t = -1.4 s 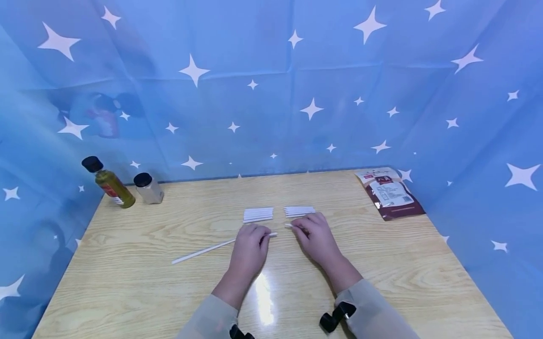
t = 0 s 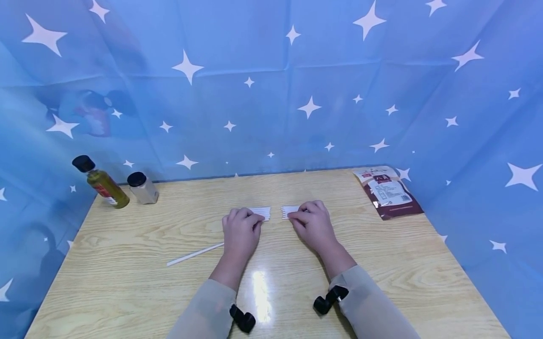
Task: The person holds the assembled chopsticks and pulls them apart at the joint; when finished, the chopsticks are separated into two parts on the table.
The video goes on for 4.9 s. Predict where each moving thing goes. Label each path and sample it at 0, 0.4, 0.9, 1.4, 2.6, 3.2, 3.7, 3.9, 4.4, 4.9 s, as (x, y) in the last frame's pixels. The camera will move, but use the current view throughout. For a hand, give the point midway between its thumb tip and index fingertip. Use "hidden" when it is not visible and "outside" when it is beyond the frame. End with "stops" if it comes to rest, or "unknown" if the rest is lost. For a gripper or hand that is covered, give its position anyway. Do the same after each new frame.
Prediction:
white chopstick handle half: (183, 258) (183, 258) (183, 258) (183, 258) (183, 257) (192, 249) (196, 250) (196, 248) (197, 247) (201, 247)
white chopstick tip half: (214, 247) (214, 247) (214, 247) (214, 247) hidden (221, 242) (225, 241) (224, 239) (226, 238) (230, 239)
left hand: (268, 220) (270, 220) (272, 224) (273, 229) (234, 237) (211, 247) (216, 246) (213, 245) (211, 245) (216, 245)
right hand: (295, 218) (296, 217) (296, 217) (297, 216) (254, 224) (226, 241) (223, 243) (225, 240) stops

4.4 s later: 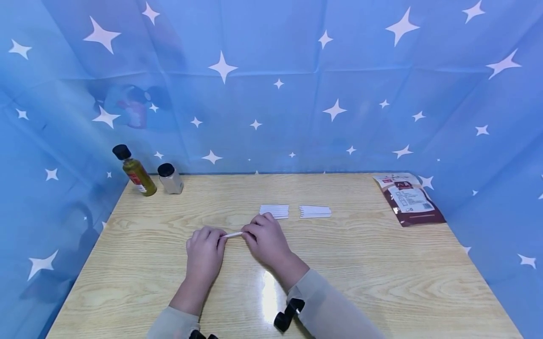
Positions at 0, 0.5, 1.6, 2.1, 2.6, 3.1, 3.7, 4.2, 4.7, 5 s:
white chopstick handle half: (219, 238) (223, 239) (267, 231) (276, 233) (277, 237) (277, 237) (273, 235) (271, 229) (270, 224) (272, 221)
white chopstick tip half: (247, 232) (250, 233) (293, 230) (302, 234) (303, 237) (303, 236) (306, 231) (310, 224) (314, 220) (315, 219)
left hand: (232, 238) (237, 238) (280, 231) (291, 235) (290, 237) (289, 237) (287, 234) (282, 229) (281, 224) (284, 222)
right hand: (248, 233) (248, 235) (291, 231) (301, 235) (302, 238) (303, 237) (306, 233) (311, 224) (315, 220) (316, 219)

